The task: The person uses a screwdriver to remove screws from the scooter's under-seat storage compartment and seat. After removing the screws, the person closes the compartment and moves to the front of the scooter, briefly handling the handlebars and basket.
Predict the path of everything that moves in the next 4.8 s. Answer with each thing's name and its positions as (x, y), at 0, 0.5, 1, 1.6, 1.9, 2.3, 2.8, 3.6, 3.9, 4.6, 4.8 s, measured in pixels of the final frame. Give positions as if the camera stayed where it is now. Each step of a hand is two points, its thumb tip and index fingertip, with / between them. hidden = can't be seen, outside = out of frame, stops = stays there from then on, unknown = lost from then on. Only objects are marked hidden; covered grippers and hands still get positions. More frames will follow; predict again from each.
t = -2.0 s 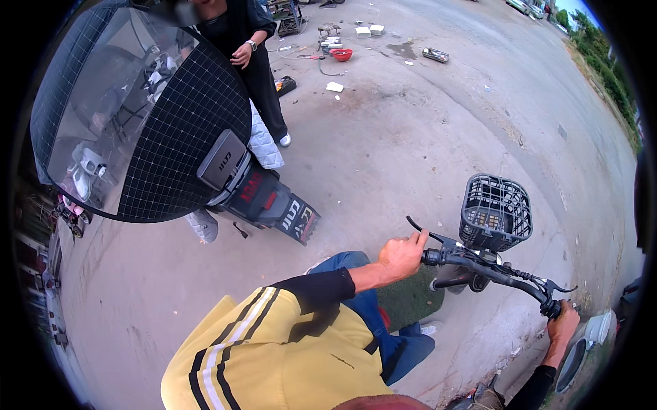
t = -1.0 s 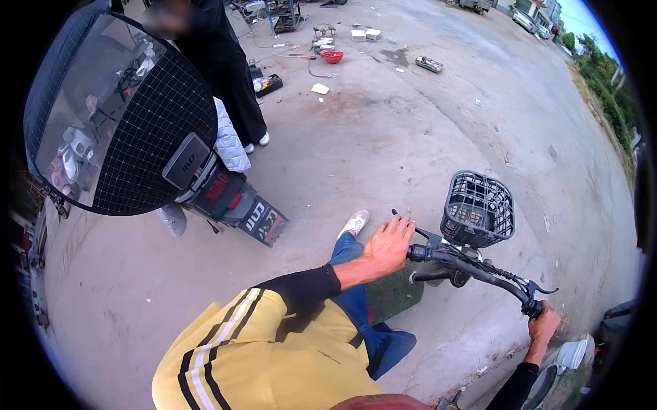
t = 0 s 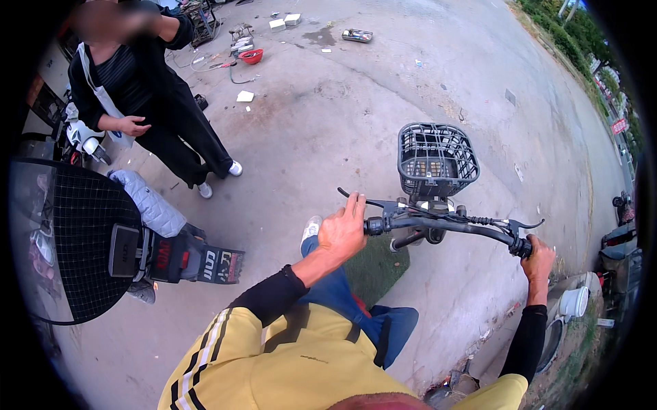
electric scooter with black basket and green footboard mat: (392, 249) (405, 227) (474, 165) (454, 134) (443, 139) (474, 110) (492, 80) (480, 40) (472, 29) outside outside
left hand: (357, 231)/(360, 197) (382, 197)/(388, 165) (439, 110)/(448, 93) (434, 95)/(439, 80) (434, 97)/(438, 80) (451, 71)/(455, 59) (471, 50)/(474, 42) (469, 24)/(467, 17) (464, 15)/(461, 9) outside outside
right hand: (529, 253)/(529, 239) (536, 239)/(535, 225) (537, 199)/(536, 193) (536, 164)/(534, 154) (540, 166)/(538, 151) (536, 135)/(535, 125) (539, 108)/(538, 100) (526, 47)/(522, 41) (512, 28)/(509, 25) outside outside

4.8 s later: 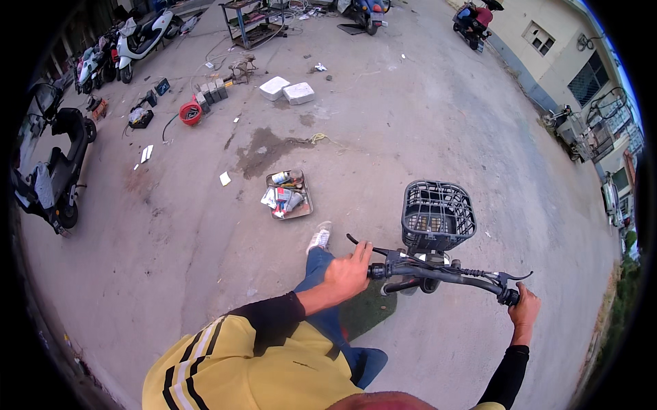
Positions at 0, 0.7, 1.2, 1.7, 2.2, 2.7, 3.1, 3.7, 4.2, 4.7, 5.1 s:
electric scooter with black basket and green footboard mat: (383, 291) (440, 97) (430, 25) outside outside outside outside outside outside outside outside
left hand: (363, 275)/(367, 242) (431, 75)/(427, 60) (413, 19)/(408, 10) outside outside outside outside outside outside outside outside
right hand: (517, 299)/(518, 283) (516, 94)/(511, 85) (467, 19)/(462, 10) outside outside outside outside outside outside outside outside

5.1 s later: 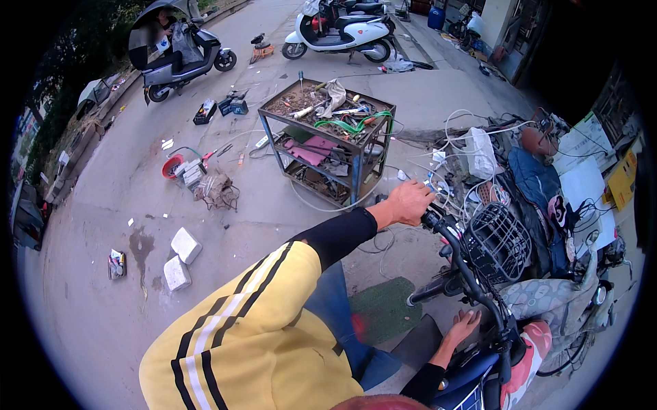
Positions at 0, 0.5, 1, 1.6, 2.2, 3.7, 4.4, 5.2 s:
electric scooter with black basket and green footboard mat: (406, 302) (396, 296) (412, 295) (418, 296) (412, 282) (359, 219) stops
left hand: (417, 215)/(425, 202) (418, 217)/(424, 200) (428, 216)/(433, 199) (435, 217)/(440, 202) (424, 214)/(431, 198) (237, 291)/(244, 295) (200, 196)/(202, 205) (187, 103)/(189, 110)
right hand: (471, 314)/(478, 312) (467, 298)/(470, 296) (483, 300)/(485, 296) (477, 292)/(476, 291) (444, 309)/(446, 309) (384, 186)/(406, 184) (260, 87)/(263, 78) (254, 73)/(259, 74)

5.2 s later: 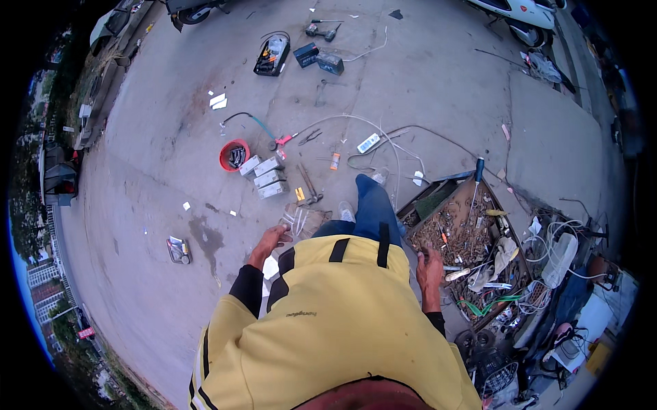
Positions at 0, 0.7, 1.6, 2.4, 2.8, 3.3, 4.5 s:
white power strip with cord: (369, 142) (369, 142) (372, 140) (495, 104) (512, 137) (547, 200) hidden
left hand: (286, 226)/(291, 229) (366, 123)/(363, 125) (348, 109)/(350, 109) (363, 72)/(359, 75) (383, 50)/(377, 47) (473, 46)/(469, 43) (467, 100)/(461, 104)
right hand: (420, 255)/(426, 250) (423, 118)/(425, 123) (395, 117)/(398, 121) (515, 99)/(516, 101) (536, 140)/(536, 142) (582, 216)/(580, 219) (563, 135)/(562, 135)

